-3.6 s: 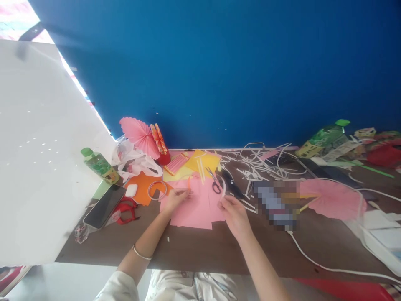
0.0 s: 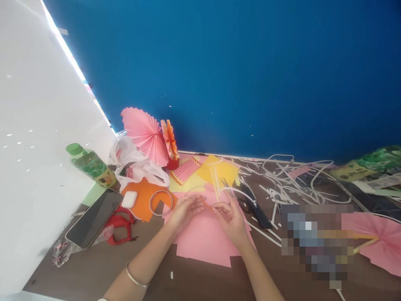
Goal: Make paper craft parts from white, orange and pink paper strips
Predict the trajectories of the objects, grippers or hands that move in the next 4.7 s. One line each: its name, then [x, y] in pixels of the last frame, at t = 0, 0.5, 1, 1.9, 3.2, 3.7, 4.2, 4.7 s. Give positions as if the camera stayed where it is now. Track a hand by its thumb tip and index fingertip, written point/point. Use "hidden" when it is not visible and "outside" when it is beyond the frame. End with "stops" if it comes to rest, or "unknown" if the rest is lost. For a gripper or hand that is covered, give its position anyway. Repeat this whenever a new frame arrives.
narrow orange paper strip: [210, 207] [212, 214] [207, 210] [211, 212] [209, 244] [210, 275] [196, 209] [199, 214]
white tape strip: [233, 190] [237, 192] [216, 200] [216, 198] [251, 230] [223, 220] [239, 251] [200, 217]
left hand: [197, 196]/[201, 197] [202, 202]/[201, 202] [200, 202]/[204, 202] [205, 210]/[208, 208] [212, 220]/[216, 222] [217, 238]/[221, 240] [187, 196]/[177, 180] [200, 207]/[198, 199]
right hand: [216, 208]/[223, 189] [220, 209]/[223, 194] [206, 216]/[201, 202] [222, 211]/[215, 210] [262, 215]/[263, 215] [245, 195]/[246, 191] [239, 212]/[240, 211] [202, 221]/[202, 222]

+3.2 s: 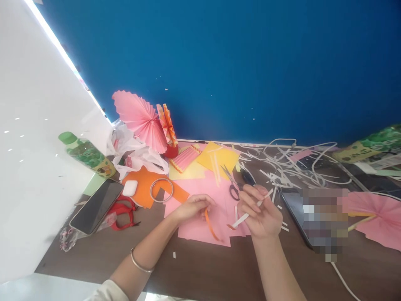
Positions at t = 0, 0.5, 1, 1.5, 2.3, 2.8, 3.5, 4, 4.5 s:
narrow orange paper strip: [210, 226] [211, 253] [197, 193] [199, 198] [202, 193] [203, 192] [203, 190] stops
white tape strip: [252, 210] [223, 201] [239, 229] [201, 201] [204, 194] [202, 194] stops
left hand: [212, 203]/[216, 206] [217, 220]/[222, 222] [187, 182]/[176, 167] [200, 192]/[198, 184] [204, 198]/[204, 196] [200, 194]/[204, 194] [200, 195]/[204, 197] [200, 193]/[203, 195] [196, 190]/[200, 190]
right hand: [263, 195]/[263, 195] [246, 173]/[247, 171] [239, 192]/[241, 191] [202, 204]/[203, 205] [205, 197]/[206, 197] [203, 197]/[204, 198] stops

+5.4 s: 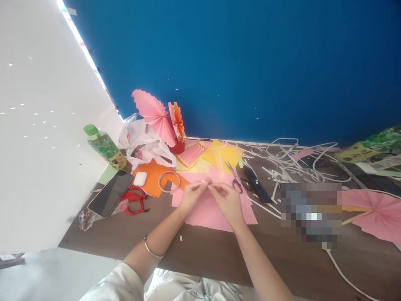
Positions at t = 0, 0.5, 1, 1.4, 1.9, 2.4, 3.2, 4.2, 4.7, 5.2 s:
narrow orange paper strip: [209, 182] [207, 183] [208, 184] [208, 185] [207, 185] [207, 185] [205, 182] [202, 183] [197, 181] [199, 182]
white tape strip: [206, 182] [205, 183] [206, 184] [203, 181] [203, 181] [201, 179] [200, 177] [198, 181] stops
right hand: [208, 186]/[209, 186] [211, 187]/[212, 188] [211, 187]/[211, 188] [210, 188]/[211, 187] [211, 188]/[211, 189] [211, 188]/[211, 188] [212, 189]/[212, 190] [217, 188]/[216, 193] [212, 188]/[212, 189] [221, 189]/[221, 186]

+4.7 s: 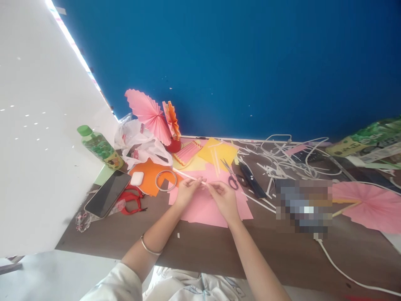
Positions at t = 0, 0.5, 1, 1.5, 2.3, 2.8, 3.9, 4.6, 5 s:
narrow orange paper strip: [193, 179] [195, 180] [198, 182] [210, 187] [209, 189] [210, 191] [201, 182] stops
white tape strip: [190, 177] [193, 179] [196, 181] [211, 187] [210, 188] [210, 190] [200, 182] stops
left hand: [201, 179]/[203, 179] [202, 178]/[207, 184] [210, 192]/[210, 189] [207, 189]/[210, 189] [207, 190]/[210, 189] [208, 192]/[210, 195] [204, 183]/[206, 184] stops
right hand: [207, 185]/[208, 186] [216, 185]/[216, 183] [217, 187]/[215, 190] [217, 189]/[212, 188] [217, 190]/[211, 189] [218, 192]/[211, 193] [260, 180]/[256, 182] [259, 177]/[256, 179] [259, 180]/[253, 181]

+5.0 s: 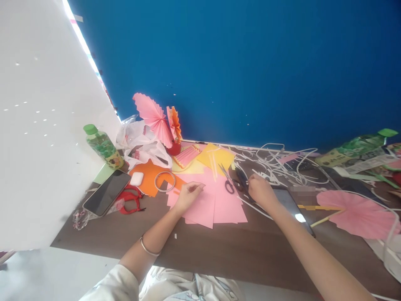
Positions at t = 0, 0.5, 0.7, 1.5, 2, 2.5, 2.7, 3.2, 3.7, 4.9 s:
narrow orange paper strip: [200, 186] [199, 183] [200, 185] [195, 187] [205, 191] [206, 194] [204, 194] [205, 196] [208, 193] [203, 193]
white tape strip: [199, 185] [199, 183] [200, 184] [195, 186] [205, 191] [206, 194] [204, 194] [205, 196] [208, 192] [203, 192]
orange paper sheet: [151, 178] [151, 178] [151, 178] [151, 178] [152, 180] [150, 180] [159, 184] stops
thin tape roll: [165, 181] [165, 181] [165, 181] [165, 181] [164, 182] [154, 180] stops
left hand: [203, 186]/[205, 187] [203, 185]/[205, 185] [202, 183]/[203, 185] [188, 175]/[193, 179] [184, 188]/[184, 182] [175, 184]/[176, 177] [190, 187]/[190, 181] [199, 194]/[199, 195] [199, 190]/[199, 193] [203, 194]/[204, 195]
right hand: [254, 185]/[248, 186] [245, 188]/[246, 181] [242, 191]/[243, 179] [197, 197]/[199, 191] [209, 201]/[207, 200] [214, 202]/[212, 204] [216, 204]/[212, 205] [218, 204]/[215, 205] [220, 197]/[215, 194] [210, 194]/[204, 194]

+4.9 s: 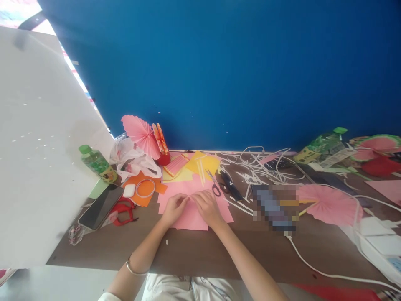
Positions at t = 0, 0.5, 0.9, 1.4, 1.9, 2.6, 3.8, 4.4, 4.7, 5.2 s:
narrow orange paper strip: [189, 197] [188, 198] hidden hidden hidden [186, 192] [180, 186] [185, 188] [188, 197] [239, 234]
white tape strip: [189, 196] [188, 197] hidden hidden hidden [200, 188] hidden hidden hidden hidden
left hand: [188, 198]/[191, 200] [187, 199]/[190, 200] [186, 201]/[189, 201] [186, 202]/[190, 203] [186, 202]/[190, 202] [179, 194]/[182, 196] [165, 181]/[168, 179] [171, 187]/[174, 186] [174, 195]/[179, 189] [177, 204]/[166, 201]
right hand: [195, 198]/[191, 199] [193, 198]/[189, 200] [192, 198]/[190, 201] [194, 198]/[193, 203] [190, 200]/[191, 203] [207, 188]/[204, 190] [187, 209]/[179, 212] [183, 195]/[187, 198] [193, 197]/[195, 197] [232, 207]/[231, 214]

